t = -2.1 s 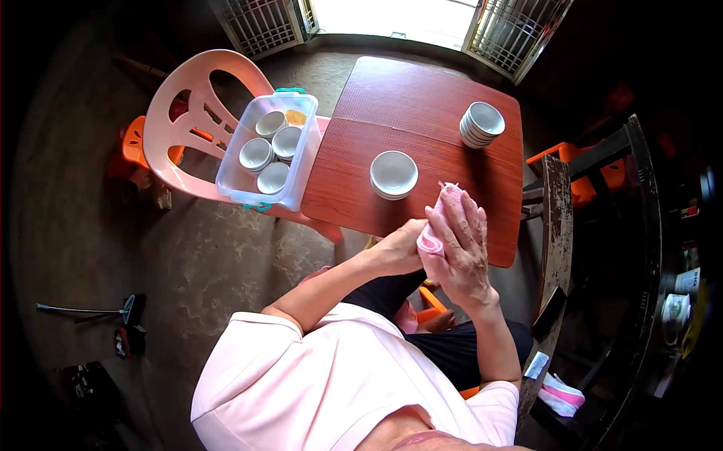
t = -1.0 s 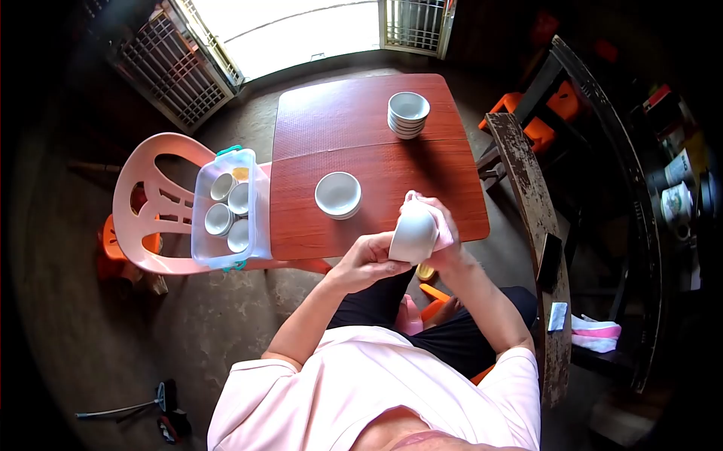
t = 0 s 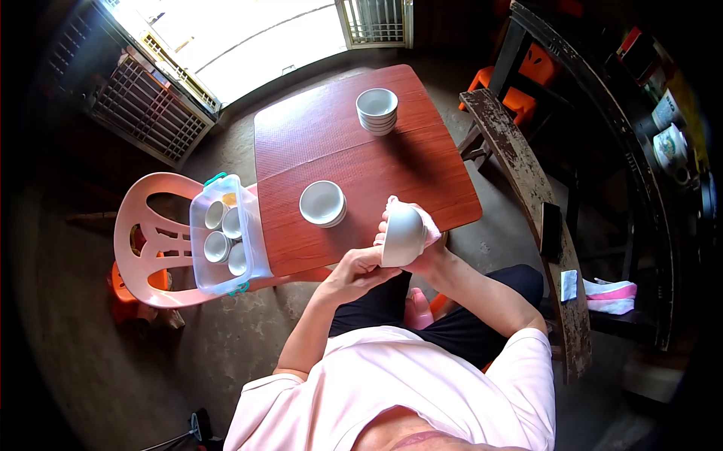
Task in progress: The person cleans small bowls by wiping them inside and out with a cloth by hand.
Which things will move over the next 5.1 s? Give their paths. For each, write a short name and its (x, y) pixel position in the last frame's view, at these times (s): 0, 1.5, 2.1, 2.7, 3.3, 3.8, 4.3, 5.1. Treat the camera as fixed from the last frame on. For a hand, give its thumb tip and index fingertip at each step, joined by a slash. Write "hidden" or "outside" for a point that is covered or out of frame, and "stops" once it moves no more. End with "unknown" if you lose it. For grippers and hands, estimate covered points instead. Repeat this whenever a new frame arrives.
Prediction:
pink cloth: (426, 225) (419, 226) (422, 221) (415, 200) (413, 202) (428, 194) (423, 192) (408, 189)
small white bowl: (402, 235) (400, 241) (399, 245) (319, 195) stops
small white bowl: (233, 223) (233, 223) (233, 223) (233, 223) (233, 223) (233, 223) (232, 222) (323, 209)
left hand: (396, 279)/(402, 262) (397, 279)/(402, 258) (389, 274)/(393, 258) (324, 217)/(325, 203) (329, 219)/(334, 209) (248, 207)/(246, 196) (241, 233)/(243, 231) (312, 229)/(311, 224)
right hand: (402, 203)/(397, 213) (402, 218)/(394, 214) (399, 218)/(386, 214) (432, 174)/(414, 176) (426, 175)/(415, 175) (440, 172)/(426, 168) (438, 173)/(422, 167) (421, 182)/(398, 170)

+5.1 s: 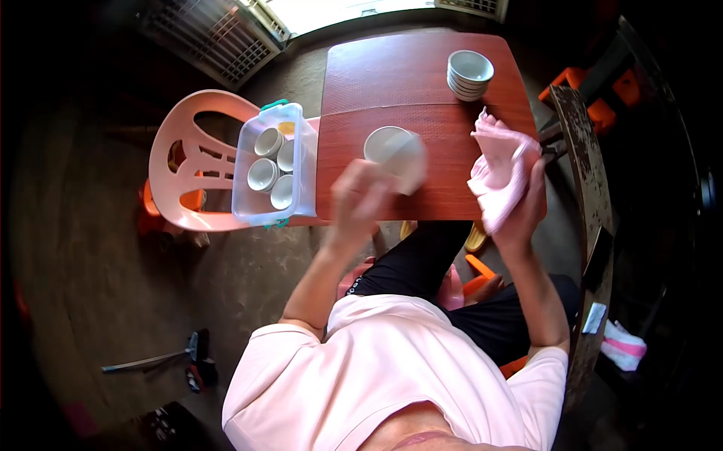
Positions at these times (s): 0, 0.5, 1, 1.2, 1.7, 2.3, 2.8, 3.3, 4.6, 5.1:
pink cloth: (500, 169) (456, 206) (452, 201) (500, 195) (489, 210) (476, 198) (502, 195) (477, 193) (477, 181) (491, 203)
small white bowl: (401, 162) (442, 222) (448, 215) (465, 200) (459, 208) (443, 194) (465, 200) (466, 226) (467, 226) (456, 201)
left hand: (382, 181)/(382, 175) (462, 223)/(463, 213) (459, 224)/(462, 210) (451, 213)/(456, 202) (449, 232)/(463, 211) (400, 180)/(436, 170) (451, 234)/(465, 206) (463, 256)/(472, 239) (461, 265)/(468, 248) (442, 224)/(457, 187)
right hand: (517, 167)/(494, 145) (461, 190)/(468, 182) (462, 192)/(467, 191) (493, 184)/(483, 168) (476, 186)/(466, 181) (477, 206)/(467, 184) (497, 195)/(483, 168) (483, 195)/(465, 192) (483, 192)/(448, 182) (493, 201)/(482, 174)

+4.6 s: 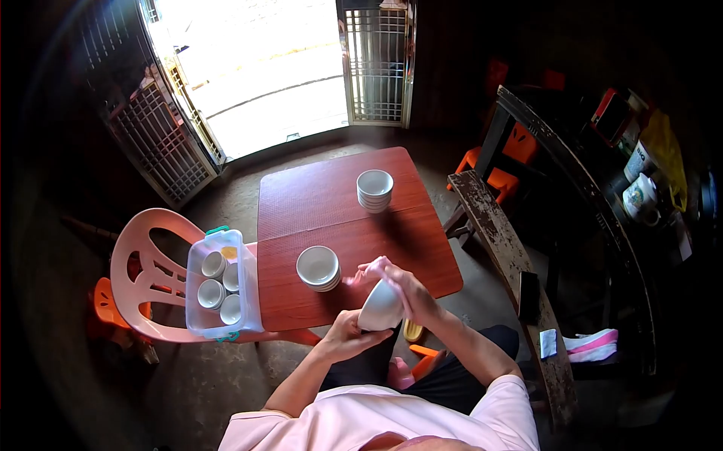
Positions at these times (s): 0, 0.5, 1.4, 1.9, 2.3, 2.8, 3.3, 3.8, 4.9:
pink cloth: (380, 273) (394, 284) (378, 277) (367, 293) (367, 270) (367, 286) (382, 270) (399, 268) (364, 279)
small white bowl: (382, 306) (367, 290) (370, 303) (374, 313) (378, 315) (383, 319) (373, 298) (383, 284) hidden
left hand: (387, 337)/(389, 323) (361, 308)/(369, 281) (365, 314)/(376, 290) (386, 328)/(389, 309) (378, 303)/(379, 289) (357, 308)/(377, 285) (348, 295)/(375, 277) (383, 311)/(382, 290) (385, 319)/(383, 305)
right hand: (385, 279)/(360, 279) (394, 283)/(383, 267) (385, 286)/(370, 279) (374, 298)/(365, 292) (367, 300)/(360, 272) (379, 298)/(359, 289) (378, 287)/(367, 272) (404, 265)/(388, 259) (367, 304)/(361, 288)

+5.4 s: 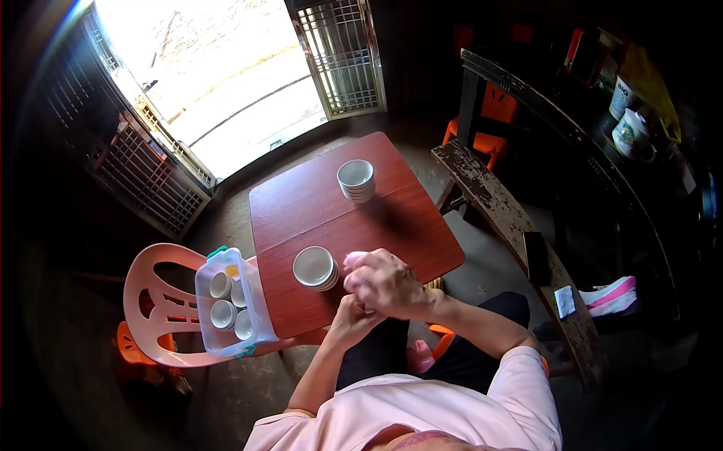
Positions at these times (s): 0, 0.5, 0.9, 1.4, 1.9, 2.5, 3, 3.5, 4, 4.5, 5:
pink cloth: (356, 268) (360, 255) (376, 261) (370, 255) (369, 270) (369, 257) (358, 260) (358, 302) (356, 280) (368, 249) (363, 318)
small white bowl: hidden (373, 301) (376, 294) (377, 298) (342, 278) (373, 288) (361, 288) (397, 318) (379, 302) (359, 279) (402, 327)
left hand: (385, 315)/(380, 288) (384, 309)/(382, 295) (380, 320)/(384, 306) (365, 317)/(375, 298) (310, 293)/(333, 267) (363, 305)/(369, 280) (339, 295)/(354, 272) (381, 324)/(384, 295) (364, 306)/(373, 280) (336, 286)/(350, 264) (372, 330)/(382, 297)
right hand: (359, 286)/(356, 281) (358, 284)/(347, 266) (371, 277)/(364, 276) (373, 265)/(361, 267) (358, 308)/(348, 282) (371, 259)/(356, 260) (367, 275)/(356, 262) (370, 301)/(355, 302) (370, 274)/(351, 272) (364, 274)/(356, 256) (366, 312)/(359, 312)

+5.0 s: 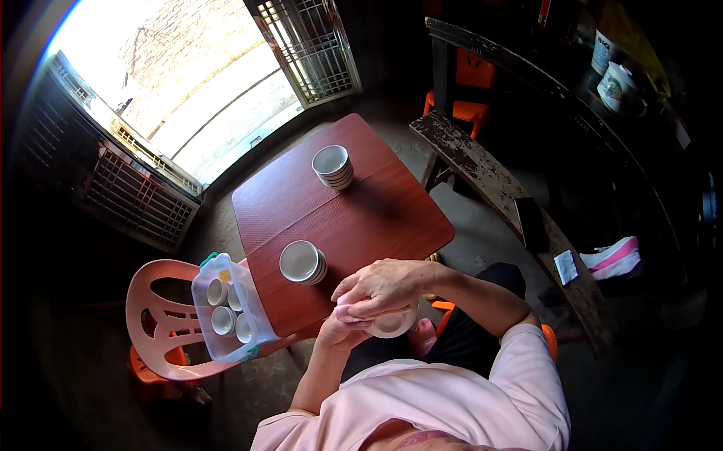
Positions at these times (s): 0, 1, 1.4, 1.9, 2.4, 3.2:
pink cloth: (347, 312) (360, 247) (326, 263) (349, 249) (360, 262) (320, 269)
small white bowl: (390, 317) (350, 269) (319, 273) (339, 272) (334, 274) hidden
left hand: (360, 323)/(368, 286) (358, 293)/(354, 270) (297, 286)/(316, 261) (337, 297)/(340, 264) (322, 288)/(329, 266) (358, 302)/(353, 287)
right hand: (347, 307)/(344, 306) (360, 241)/(343, 234) (332, 296)/(318, 265) (354, 260)/(344, 246) (364, 265)/(351, 243) (330, 297)/(306, 272)

